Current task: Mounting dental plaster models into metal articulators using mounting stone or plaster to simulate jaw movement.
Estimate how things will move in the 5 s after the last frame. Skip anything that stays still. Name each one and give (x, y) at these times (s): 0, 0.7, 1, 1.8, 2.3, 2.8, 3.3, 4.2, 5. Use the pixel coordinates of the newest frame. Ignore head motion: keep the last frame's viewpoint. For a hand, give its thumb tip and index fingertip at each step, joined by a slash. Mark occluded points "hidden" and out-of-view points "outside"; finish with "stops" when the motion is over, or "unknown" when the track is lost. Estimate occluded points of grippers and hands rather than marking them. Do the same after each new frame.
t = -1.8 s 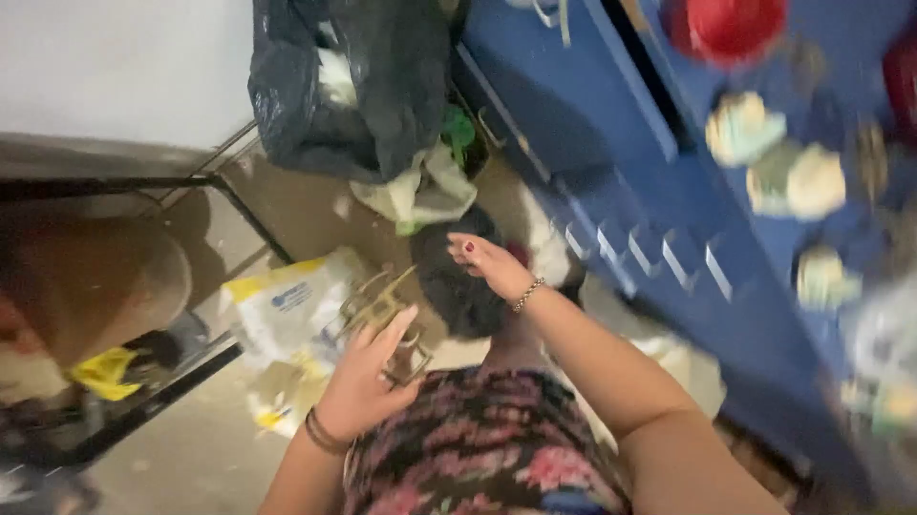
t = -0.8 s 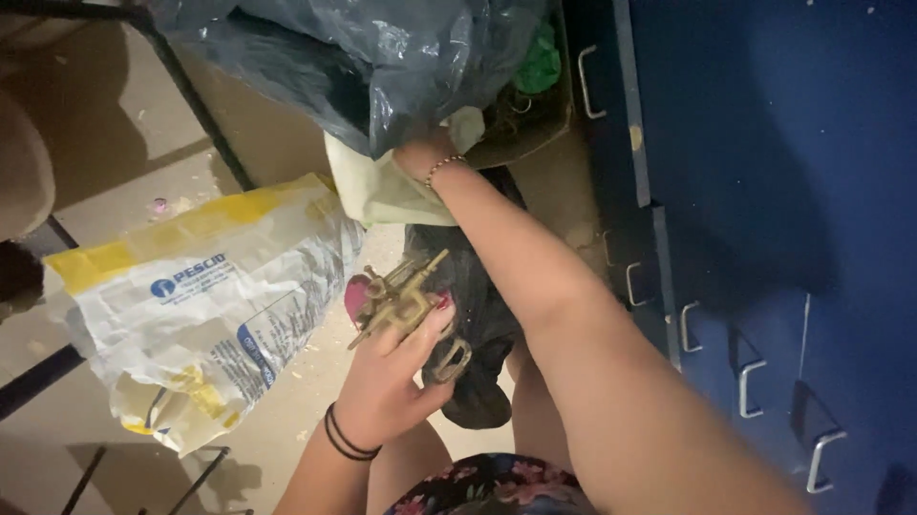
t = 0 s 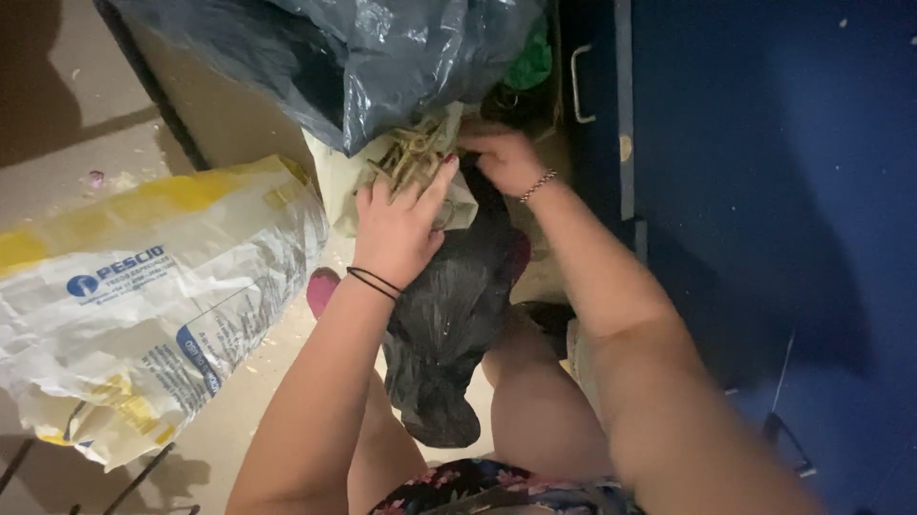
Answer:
brass articulator: (413, 157) (387, 188) (384, 187) (375, 197) (367, 212) (340, 220) (324, 228) (292, 287) outside
pale green plastic bag: (375, 175) (414, 162) (414, 162) (326, 177) (293, 170) (323, 152) (333, 158) stops
bright green plastic bag: (529, 60) hidden hidden (455, 116) (406, 128) (416, 116) (424, 130) stops
left hand: (434, 231)/(453, 162) (411, 250)/(423, 185) (409, 247)/(424, 189) (417, 247)/(432, 186) (405, 260)/(425, 218) (383, 263)/(389, 218) (366, 276)/(369, 229) (352, 332)/(341, 277) outside
right hand: (479, 157)/(457, 146) (521, 78)/(530, 76) outside (393, 127)/(396, 130) (340, 167)/(350, 161) (366, 146)/(359, 142) (415, 114)/(426, 109) (621, 204)/(595, 209) unknown

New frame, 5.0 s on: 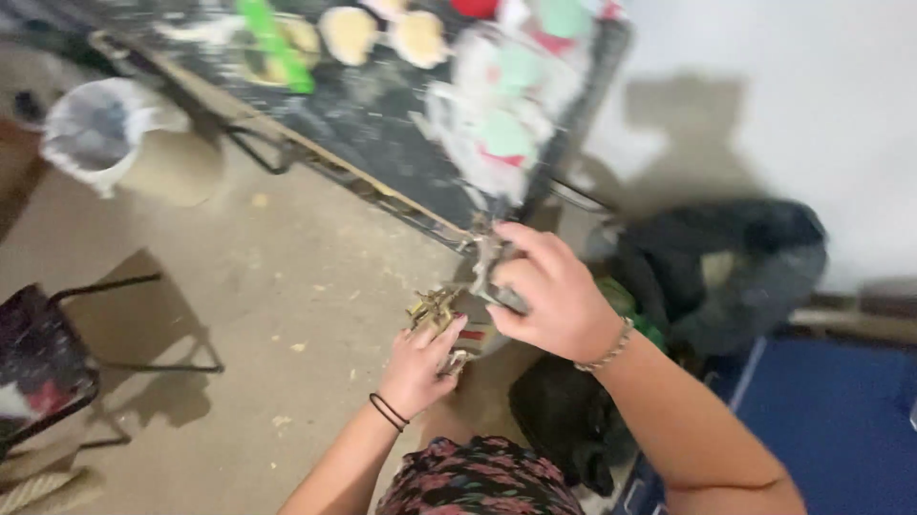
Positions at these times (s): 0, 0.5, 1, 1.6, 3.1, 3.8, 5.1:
brass articulator: (436, 312) (337, 307) (455, 308) (685, 366) (648, 350) (641, 352) (722, 359)
silver articulator: (490, 265) (384, 82) (368, 104) stops
articulator with plaster-coated loops: hidden hidden hidden hidden hidden (673, 382) (740, 438)
left hand: (450, 373)/(464, 319) (371, 366)/(371, 308) (447, 375)/(475, 326) (636, 408)/(677, 383) (609, 393)/(638, 369) (603, 395)/(629, 371) (694, 412)/(704, 407)
right hand: (492, 299)/(503, 287) (373, 131)/(369, 129) (555, 272)/(538, 263) (671, 430)/(671, 422) (654, 361)/(655, 360) (686, 394)/(682, 388) (756, 438)/(751, 424)

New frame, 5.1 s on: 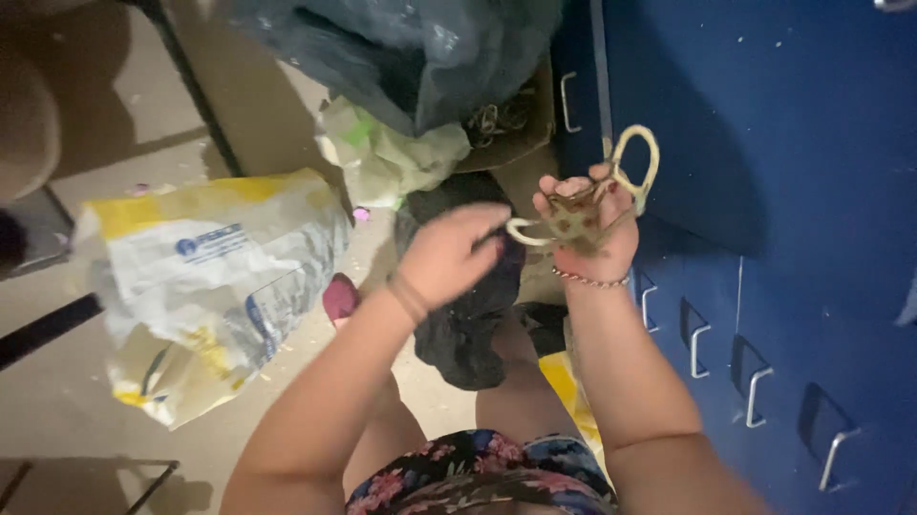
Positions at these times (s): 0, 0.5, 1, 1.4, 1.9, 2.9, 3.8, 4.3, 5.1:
articulator with plaster-coated loops: (587, 205) outside hidden outside outside hidden hidden hidden hidden
left hand: (498, 244)/(512, 216) outside unknown
right hand: (606, 189)/(591, 172) outside outside outside outside unknown

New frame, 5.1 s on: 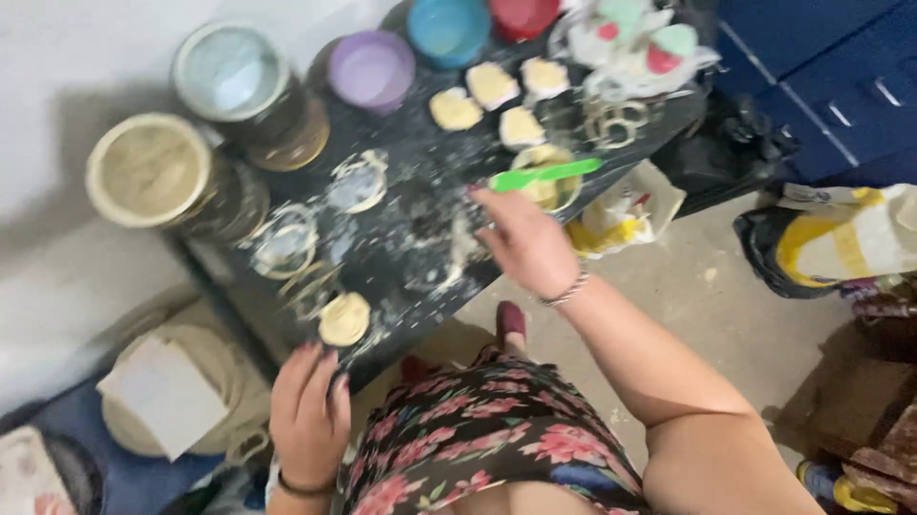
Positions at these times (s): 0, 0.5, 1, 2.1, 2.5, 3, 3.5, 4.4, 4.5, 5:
green and pink dental model: (669, 47) (669, 47) (658, 51) outside (659, 140) (450, 361) (388, 470) (337, 327) stops
thin white plastic bag: (652, 69) (652, 69) (652, 69) (676, 57) (656, 74) (656, 74) hidden hidden hidden hidden
left hand: (339, 379)/(333, 356) (478, 298)/(471, 273) (517, 281)/(508, 254) (689, 101)/(684, 90) (647, 157)/(672, 86) (473, 382)/(410, 335) (401, 495)/(355, 447) (338, 347)/(315, 322) (335, 345)/(315, 321) (338, 350)/(323, 325)
right hand: (484, 233)/(476, 195) (713, 67)/(727, 38) (643, 87)/(666, 29) outside (655, 177)/(645, 99) (489, 372)/(448, 311) (429, 475)/(393, 420) (359, 337)/(339, 309) (358, 332)/(338, 304) (373, 317)/(345, 309)

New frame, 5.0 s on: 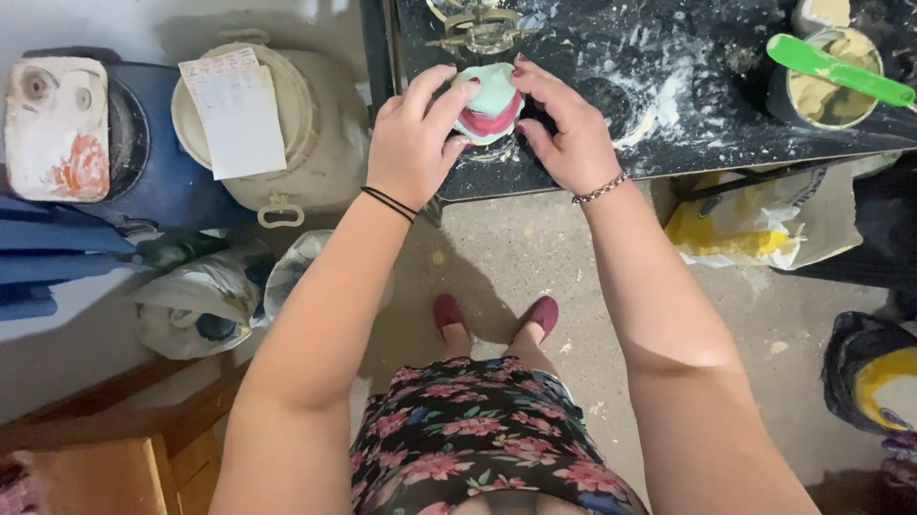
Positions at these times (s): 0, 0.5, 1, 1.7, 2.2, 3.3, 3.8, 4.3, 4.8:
articulator with plaster-coated loops: (483, 33) (483, 33) (483, 33) (483, 33) (486, 56) (486, 68) stops
left hand: (457, 139)/(470, 88) (430, 124)/(468, 99) (421, 125)/(460, 104) (421, 123)/(458, 105) (411, 130)/(443, 97) (463, 115)/(431, 79) stops
right hand: (523, 120)/(512, 80) (540, 114)/(512, 89) (552, 114)/(516, 91) (552, 115)/(515, 94) (551, 94)/(504, 96) (517, 105)/(515, 66) (515, 103)/(508, 67) stops

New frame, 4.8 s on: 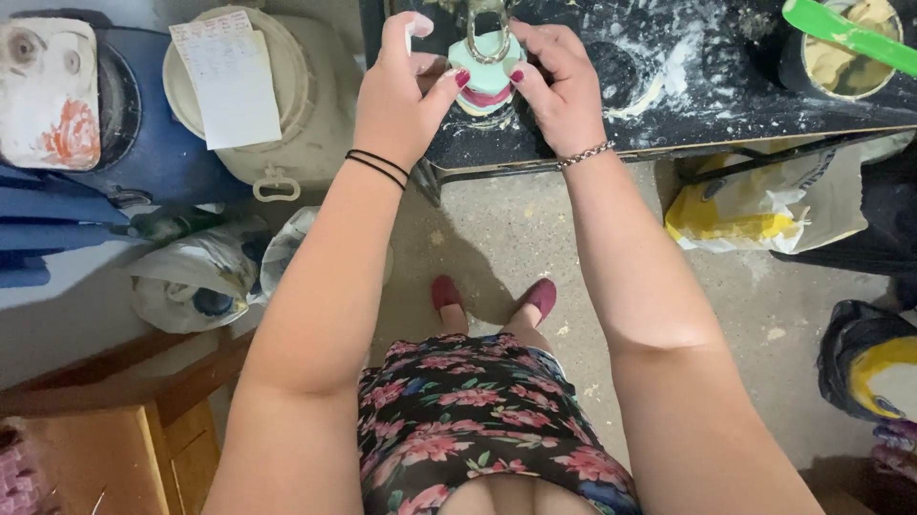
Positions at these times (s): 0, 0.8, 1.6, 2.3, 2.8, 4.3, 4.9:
green spatula: (853, 36) (853, 36) (911, 26) (843, 33) (490, 105) hidden (408, 190)
mixing bowl of yellow plaster: (845, 51) (845, 51) (845, 51) (685, 115) (465, 169) (359, 152) (369, 133)
left hand: (458, 77)/(428, 35) (452, 72)/(433, 31) (747, 95)/(746, 60) (650, 107)/(649, 57) (465, 156)/(452, 96) (365, 146)/(338, 78) (313, 148)/(336, 77)
right hand: (512, 68)/(507, 29) (523, 66)/(521, 17) outside (869, 57)/(850, 30) (570, 70)/(541, 68) (493, 103)/(469, 76) (456, 213)/(441, 216)

